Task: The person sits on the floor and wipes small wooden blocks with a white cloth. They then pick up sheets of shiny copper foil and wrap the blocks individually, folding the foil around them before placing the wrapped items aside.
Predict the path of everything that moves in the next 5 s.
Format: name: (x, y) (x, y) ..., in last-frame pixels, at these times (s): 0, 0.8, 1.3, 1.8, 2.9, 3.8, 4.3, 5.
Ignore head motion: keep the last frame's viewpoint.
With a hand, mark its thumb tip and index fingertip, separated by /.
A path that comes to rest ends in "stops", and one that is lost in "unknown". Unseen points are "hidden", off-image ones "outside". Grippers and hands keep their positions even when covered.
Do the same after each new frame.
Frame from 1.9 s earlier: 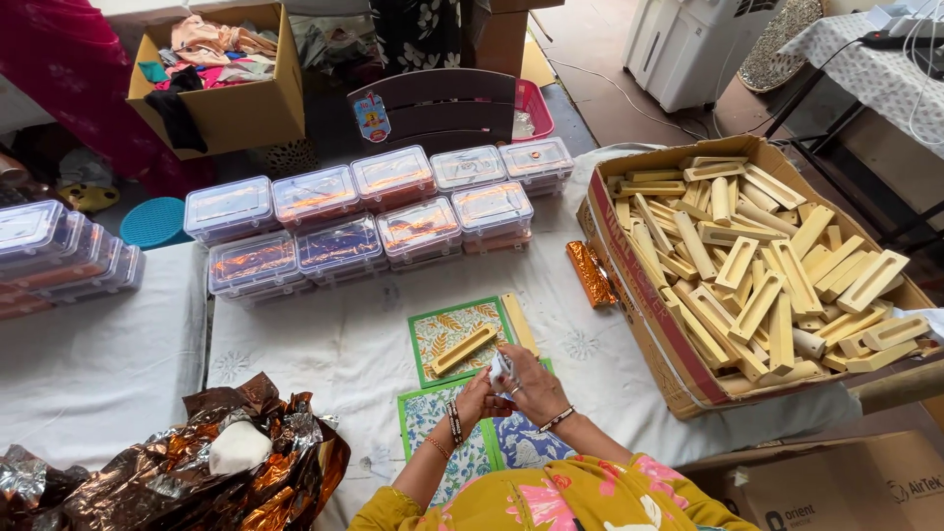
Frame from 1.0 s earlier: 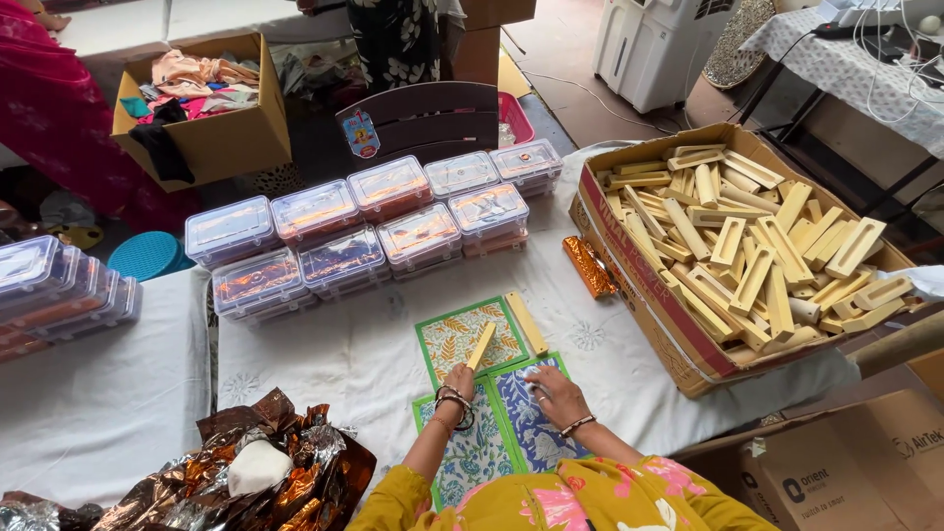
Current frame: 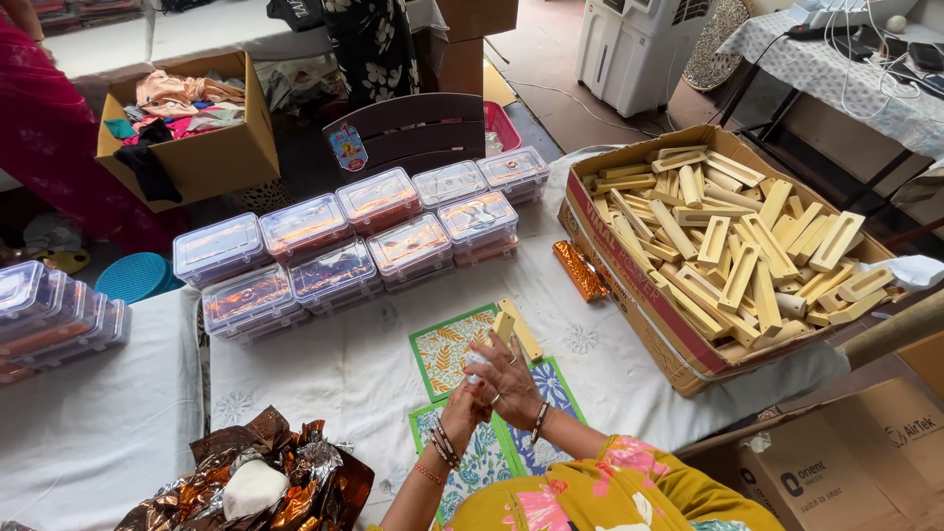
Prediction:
grooved wooden block: (499, 336) (518, 352) (484, 339) (482, 395) (489, 345) (439, 353) (434, 361) (434, 361)
grooved wooden block: (521, 329) (521, 329) (521, 329) (521, 329) (521, 329) (493, 330) (481, 385) (484, 355)
white wiping cloth: (478, 364) (536, 306) (498, 349) (510, 381) (505, 350) (519, 347) (490, 365) (494, 372)
left hand: (472, 379)/(488, 376) (513, 390)/(506, 366) (486, 386)/(461, 351) (452, 416)/(457, 379) (497, 393)/(477, 367) (462, 400)/(440, 367) (497, 404)/(481, 398) (491, 403)/(471, 383)
right hand: (475, 383)/(466, 371) (531, 297)/(522, 301) (478, 361)/(489, 353) (499, 396)/(512, 389) (485, 342)/(484, 347) (516, 359)/(522, 342) (469, 371)/(489, 361) (491, 353)/(473, 367)

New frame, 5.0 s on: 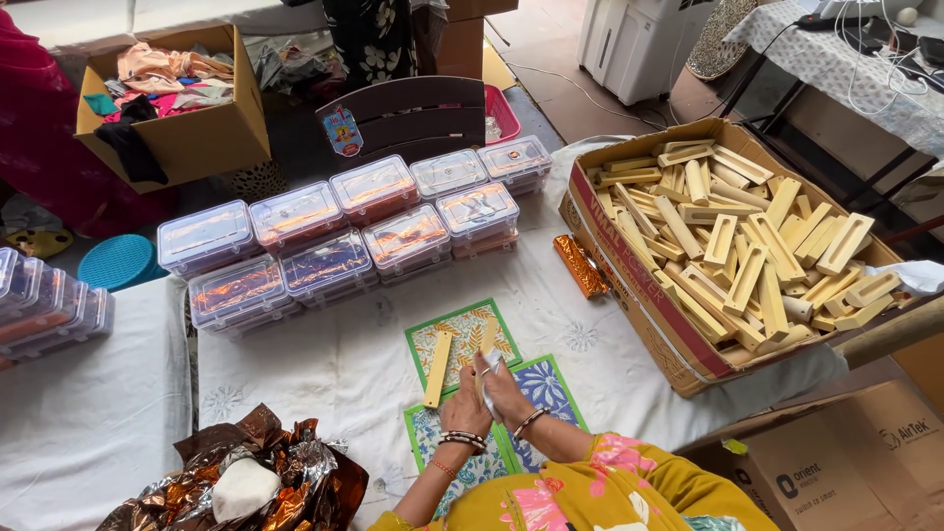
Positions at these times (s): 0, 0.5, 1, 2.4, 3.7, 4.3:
grooved wooden block: (485, 351) (495, 364) (476, 372) (480, 367) (478, 385) (472, 353)
white wiping cloth: (493, 364) (535, 322) (490, 369) (520, 363) (484, 366) (489, 373)
left hand: (489, 395)/(469, 374) (506, 395)/(489, 371) (482, 394)/(471, 345) (491, 406)/(476, 380) (478, 392)/(467, 394) (498, 425)/(482, 415)
right hand: (491, 345)/(472, 359) (534, 296)/(526, 301) (478, 381)/(485, 370) (519, 323)/(501, 345) (473, 367)/(484, 361) (471, 375)/(471, 383)

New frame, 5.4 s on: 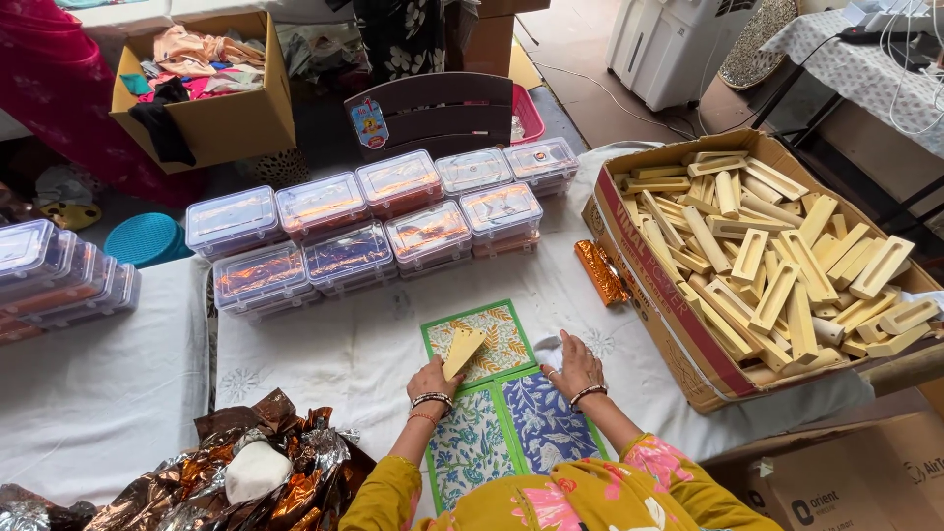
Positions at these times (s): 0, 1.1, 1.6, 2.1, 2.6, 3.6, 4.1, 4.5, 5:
grooved wooden block: (456, 351) (473, 334) (476, 358) (479, 402) (480, 397) (464, 397) (457, 359) (459, 361) (473, 404)
grooved wooden block: (466, 354) (480, 336) (481, 354) (481, 393) (481, 389) (472, 388) (473, 362) (478, 367) (474, 396)
white wiping cloth: (550, 351) (570, 360) stops
left hand: (462, 377)/(442, 366) (484, 351)/(482, 343) (463, 385)/(455, 369) (462, 405)/(469, 384) (463, 410)/(465, 381) (469, 392)/(455, 392) (459, 366)/(452, 346) (460, 370)/(460, 345) (467, 416)/(461, 391)
right hand: (545, 371)/(568, 330) (481, 368)/(487, 341) (501, 377)/(506, 349) (498, 401)/(491, 378) (504, 402)/(491, 378) (484, 410)/(494, 389) (490, 371)/(483, 373) (486, 380)/(479, 360) (503, 406)/(489, 384)

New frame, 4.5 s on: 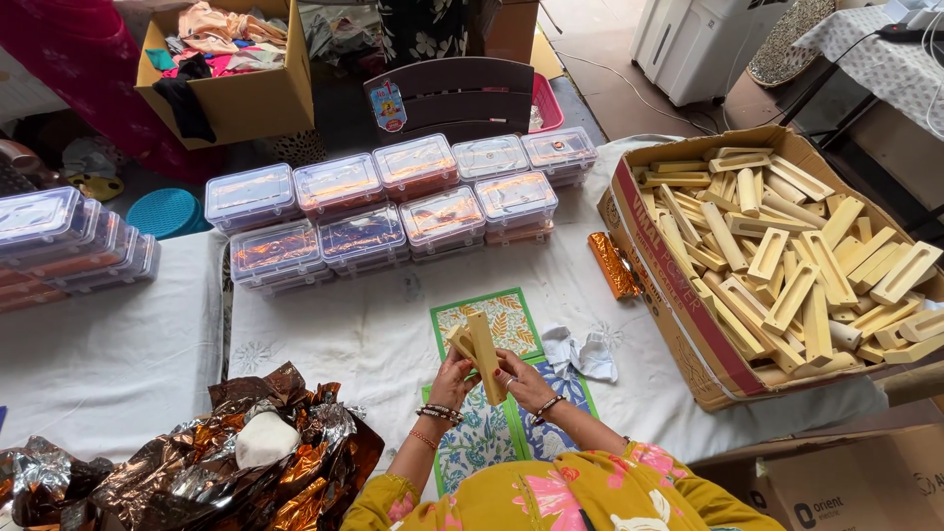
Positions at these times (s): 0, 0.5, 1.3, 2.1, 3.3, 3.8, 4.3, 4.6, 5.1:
grooved wooden block: (468, 350) (480, 393) (486, 391) (499, 395) stops
grooved wooden block: (487, 357) (481, 386) (487, 384) (498, 386) stops
left hand: (469, 359)/(469, 334) (474, 405)/(468, 380) (474, 403)/(472, 376) (476, 400)/(461, 368) (332, 474)/(305, 470) (290, 486)/(263, 467) (257, 493)/(250, 485) (224, 514)/(224, 499) (253, 502)/(245, 486)
right hand: (493, 369)/(487, 350) (509, 397)/(497, 374) (510, 393)/(494, 370) (575, 364)/(574, 344) (576, 368)/(573, 345) (576, 350)/(582, 324) (525, 342)/(527, 318) (425, 380)/(420, 363) (291, 502)/(253, 478)

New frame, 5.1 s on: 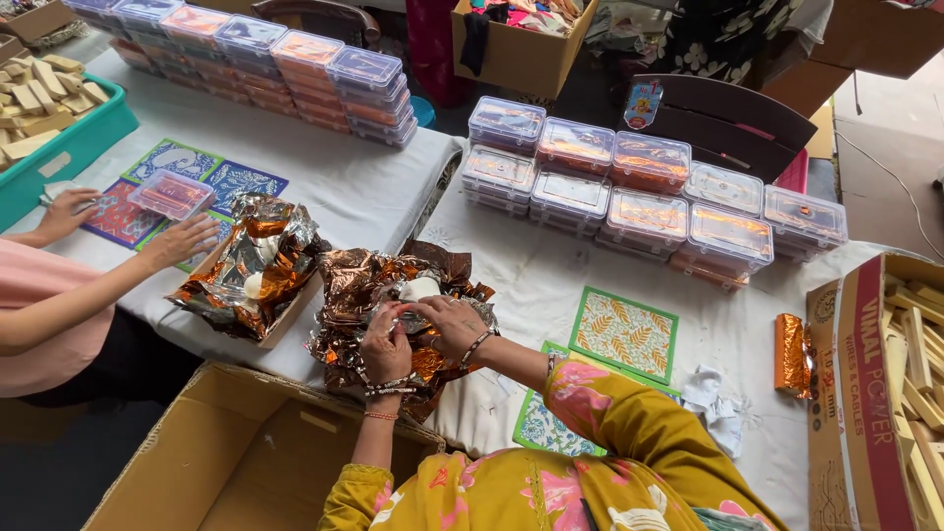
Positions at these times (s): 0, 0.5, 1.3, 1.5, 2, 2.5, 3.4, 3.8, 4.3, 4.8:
white wiping cloth: (714, 407) (714, 407) (714, 407) (714, 407) (714, 407) (744, 392) (777, 406) stops
copper foil sheet: (413, 313) (442, 281) (584, 344) (605, 365) (617, 379) (562, 342) (670, 332) (666, 330) (644, 309) (633, 308)
left hand: (401, 319)/(405, 303) (412, 328)/(399, 309) (566, 386)/(591, 337) (576, 408)/(593, 353) (585, 369)/(595, 362) (549, 355)/(550, 357) (660, 346)/(625, 307) (648, 373)/(645, 367) (585, 332)/(571, 319) (598, 332)/(580, 296)
right hand: (420, 339)/(407, 306) (504, 291)/(500, 297) (610, 383)/(604, 387) (618, 400)/(605, 396) (653, 399)/(651, 392) (742, 411)/(733, 395) (671, 368)/(670, 355) (668, 359)/(666, 357) (666, 340)/(660, 338) (646, 339)/(644, 337)

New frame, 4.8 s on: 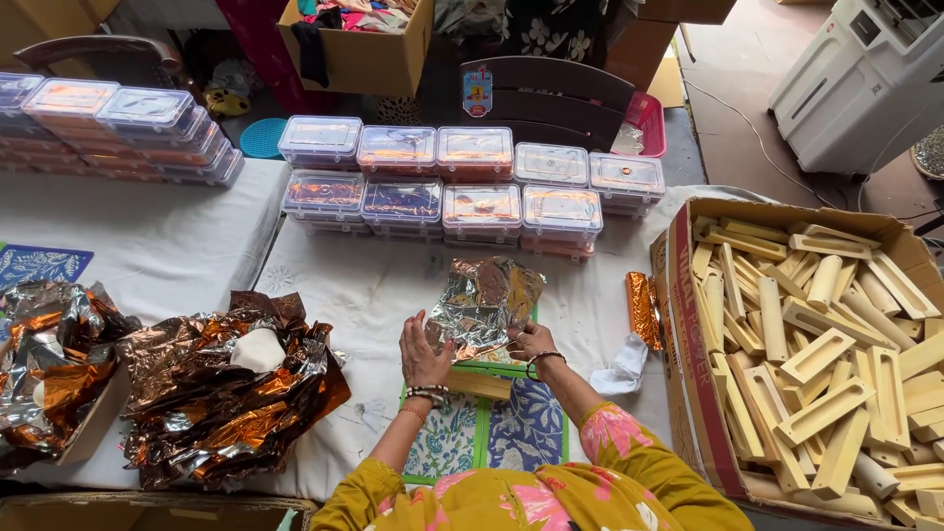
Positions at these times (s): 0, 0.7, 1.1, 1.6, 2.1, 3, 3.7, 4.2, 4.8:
grooved wooden block: (478, 388) (457, 368) (510, 334) (482, 319) (490, 289) (507, 295) (469, 344) (466, 356) (478, 349)
grooved wooden block: (479, 379) (460, 368) (513, 334) (485, 320) (501, 290) (519, 296) (472, 342) (469, 353) (480, 346)
copper foil sheet: (485, 305) (450, 309) (443, 299) (485, 319) (481, 326) (475, 317) (467, 315) (474, 314) (476, 311)
left hand: (449, 341)/(421, 310) (439, 337)/(409, 317) (453, 348)/(420, 319) (475, 373)/(446, 333) (485, 386)/(491, 360) (516, 388)/(516, 359) (459, 371)/(457, 348) (479, 395)/(473, 378) (472, 372)/(470, 362)
right hand: (508, 330)/(507, 329) (475, 402)/(478, 364) (516, 371)/(528, 349) (493, 356)/(503, 337) (505, 328)/(522, 319) (519, 332)/(538, 320) (488, 376)/(488, 347) (491, 378)/(483, 352) (491, 383)/(486, 350)

